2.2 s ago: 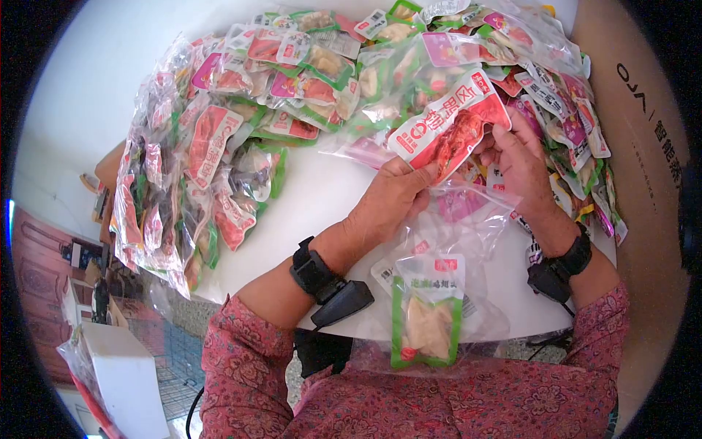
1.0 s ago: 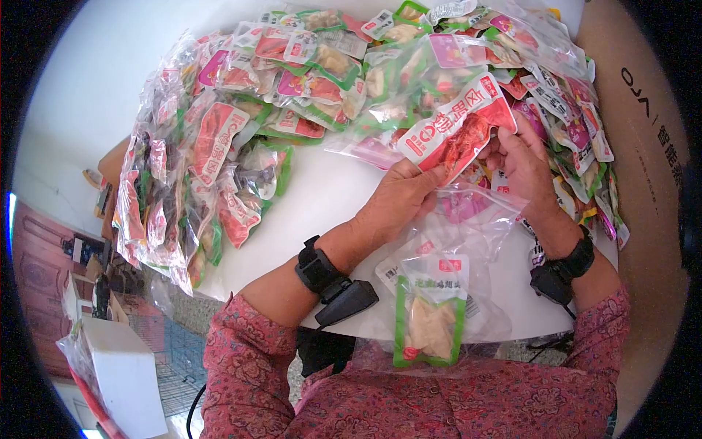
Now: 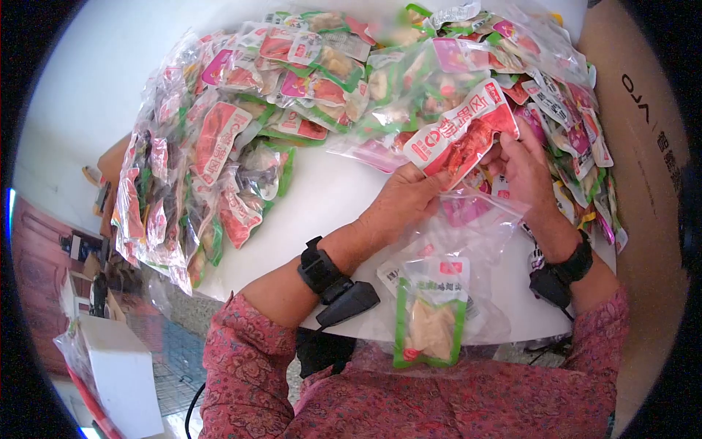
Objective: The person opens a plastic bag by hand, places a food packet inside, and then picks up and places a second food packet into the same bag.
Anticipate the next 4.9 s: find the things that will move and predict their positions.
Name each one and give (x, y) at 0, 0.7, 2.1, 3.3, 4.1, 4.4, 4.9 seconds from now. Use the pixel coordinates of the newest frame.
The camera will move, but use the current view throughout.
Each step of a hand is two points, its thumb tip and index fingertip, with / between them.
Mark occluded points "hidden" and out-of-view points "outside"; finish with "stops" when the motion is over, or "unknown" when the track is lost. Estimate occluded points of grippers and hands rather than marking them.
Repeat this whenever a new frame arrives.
left hand: (450, 169)/(458, 176) (449, 178)/(458, 183) (429, 163)/(435, 182) (432, 171)/(436, 182) (433, 174)/(435, 185) (439, 177)/(439, 187) (439, 178)/(446, 178)
right hand: (506, 134)/(493, 121) (511, 142)/(497, 134) (518, 142)/(501, 141) stops

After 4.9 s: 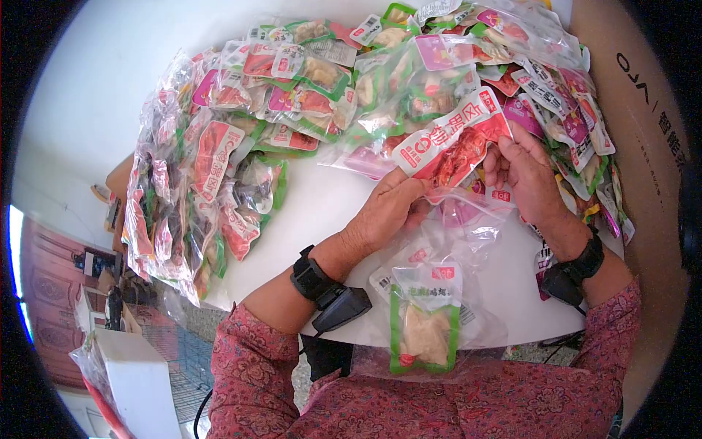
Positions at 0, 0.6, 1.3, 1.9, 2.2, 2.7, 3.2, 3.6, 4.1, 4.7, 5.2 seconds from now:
red food packet: (453, 144) (453, 144) (453, 144) (454, 144) (455, 144) (472, 171) (480, 164) (484, 176) (470, 192) stops
clear plastic zip bag: (453, 245) (453, 245) (453, 246) (454, 246) (456, 245) (461, 241) (461, 248) (470, 253) (463, 251) stops
left hand: (425, 181)/(434, 181) (425, 182)/(436, 179) (430, 181)/(441, 176) (432, 184)/(443, 181) (432, 181)/(443, 177) (437, 173)/(454, 150) (434, 201)/(466, 164) (451, 213)/(468, 207) (434, 177)/(442, 172) (435, 178)/(442, 180) (434, 178)/(443, 174)
right hand: (506, 138)/(490, 137) (506, 138)/(489, 137) (505, 138)/(488, 135) (505, 137)/(489, 136) (504, 136)/(491, 140) (511, 126)/(488, 123) (510, 134)/(491, 112) (502, 151)/(483, 129) (488, 169)/(470, 151) stops

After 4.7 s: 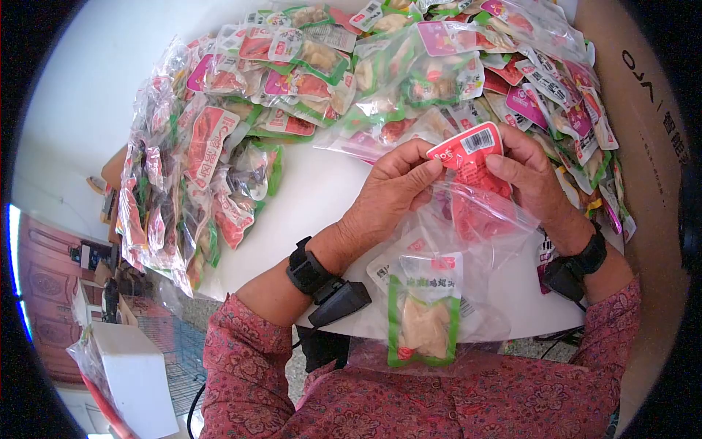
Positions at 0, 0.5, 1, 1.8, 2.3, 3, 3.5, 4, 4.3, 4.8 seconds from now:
red food packet: (475, 180) (478, 178) (480, 179) (481, 184) (479, 155) (472, 200) (411, 249) (408, 282) (408, 284) (403, 283)
clear plastic zip bag: (467, 241) (468, 240) (470, 240) (470, 242) (465, 222) (476, 253) (424, 229) (430, 226) (434, 228) (437, 236)
green and white food packet: hidden hidden hidden hidden hidden hidden hidden (516, 164) (516, 164) (490, 153)
left hand: (438, 164)/(444, 166) (437, 164)/(445, 160) (437, 162)/(445, 162) (442, 164)/(450, 168) (423, 154)/(429, 139) (448, 185)/(461, 175) (418, 132)/(421, 125) (404, 120)/(413, 113) (408, 123)/(414, 119) (416, 137)/(423, 139)
right hand: (493, 158)/(475, 140) (496, 155)/(478, 138) (498, 155)/(478, 138) (503, 138)/(485, 136) (523, 117)/(516, 117) (505, 137)/(497, 114) (465, 209)/(441, 188) (461, 261)/(440, 238) (468, 253)/(454, 236) (516, 187)/(494, 172)

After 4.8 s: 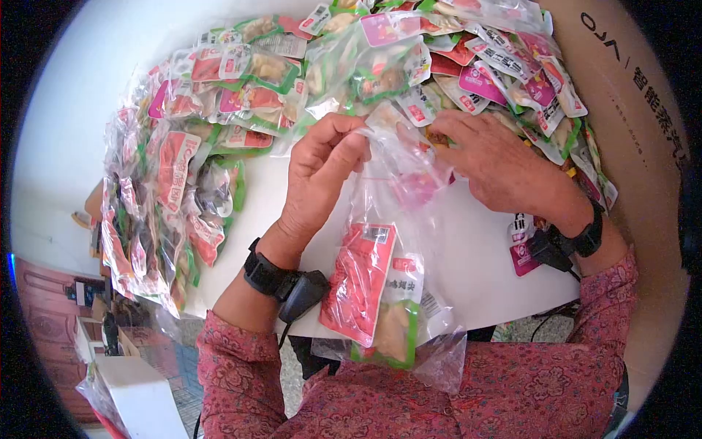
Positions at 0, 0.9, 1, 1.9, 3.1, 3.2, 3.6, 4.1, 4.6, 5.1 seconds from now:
clear plastic zip bag: (389, 230) (390, 256) (394, 255) (395, 266) (405, 264) stops
green and white food packet: (441, 138) (448, 121) (444, 120) (450, 147) (426, 178) (426, 182) (426, 183) (423, 182) stops
left hand: (356, 134)/(366, 134) (401, 162)/(398, 170) (404, 163)/(401, 155) (417, 201)/(428, 198) (378, 148)/(399, 153) (380, 150)/(398, 153) (398, 169)/(414, 168) (392, 162)/(404, 162) (391, 159)/(406, 161) (386, 158)/(401, 161)
right hand: (476, 168)/(449, 156) (509, 81)/(477, 34) (503, 81)/(470, 40) (477, 92)/(458, 91) (440, 139)/(424, 146) (437, 143)/(423, 148) (434, 150)/(427, 156) (440, 136)/(428, 147) stops

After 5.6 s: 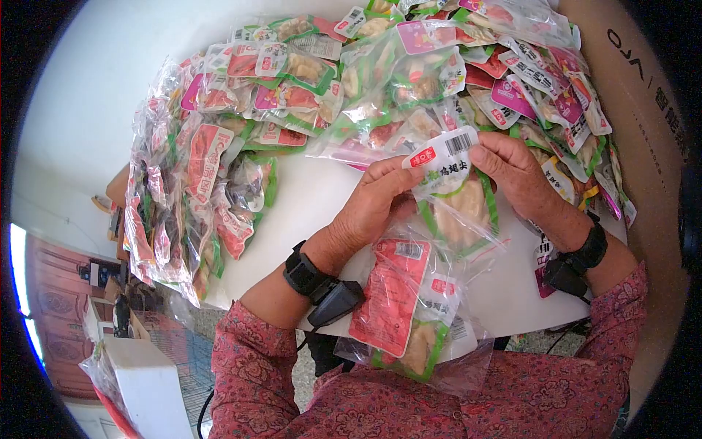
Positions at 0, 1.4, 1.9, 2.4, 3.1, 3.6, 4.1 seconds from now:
green and white food packet: (454, 191) (453, 191) (453, 191) (452, 191) (453, 190) (457, 189) (458, 171)
left hand: (419, 167)/(432, 174) (412, 168)/(429, 165) (411, 162)/(434, 163) (412, 162)/(432, 161) (411, 170)/(431, 166) (434, 191)/(446, 181) (438, 187)/(448, 181)
right hand: (472, 150)/(462, 159) (471, 152)/(464, 163) (471, 153)/(465, 164) (471, 151)/(464, 164) (471, 151)/(462, 159) (474, 148)/(461, 153) (478, 156)/(463, 145)

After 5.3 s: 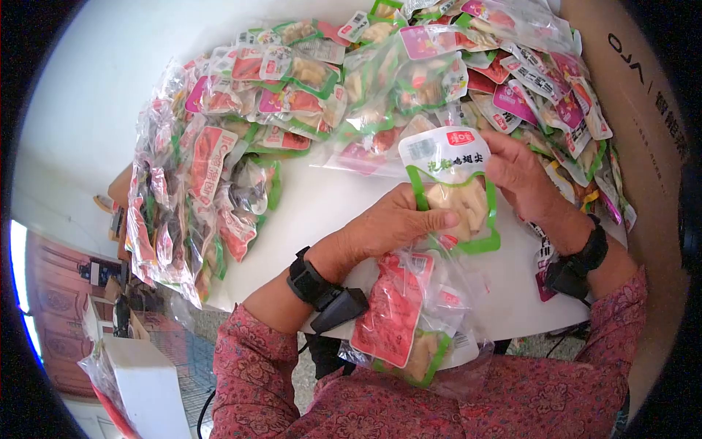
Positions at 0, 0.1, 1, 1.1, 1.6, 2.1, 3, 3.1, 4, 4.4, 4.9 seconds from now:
green and white food packet: (452, 191) (454, 195) (457, 195) (457, 194) (455, 193) (454, 191) (462, 183) (462, 182) (448, 155) stops
left hand: (457, 217)/(468, 193) (457, 224)/(470, 200) (453, 203)/(466, 201) (446, 187)/(458, 197) (442, 185)/(444, 196) (429, 171)/(437, 195) (456, 217)/(465, 179) (457, 219)/(465, 180) unknown
right hand: (484, 153)/(466, 146) (481, 163)/(462, 155) (481, 150)/(464, 147) (481, 150)/(464, 147) (480, 153)/(463, 149) (479, 153)/(461, 148) (486, 138)/(469, 136) (487, 134)/(469, 132) (476, 153)/(459, 143) (479, 149)/(461, 139) (481, 150)/(462, 140)

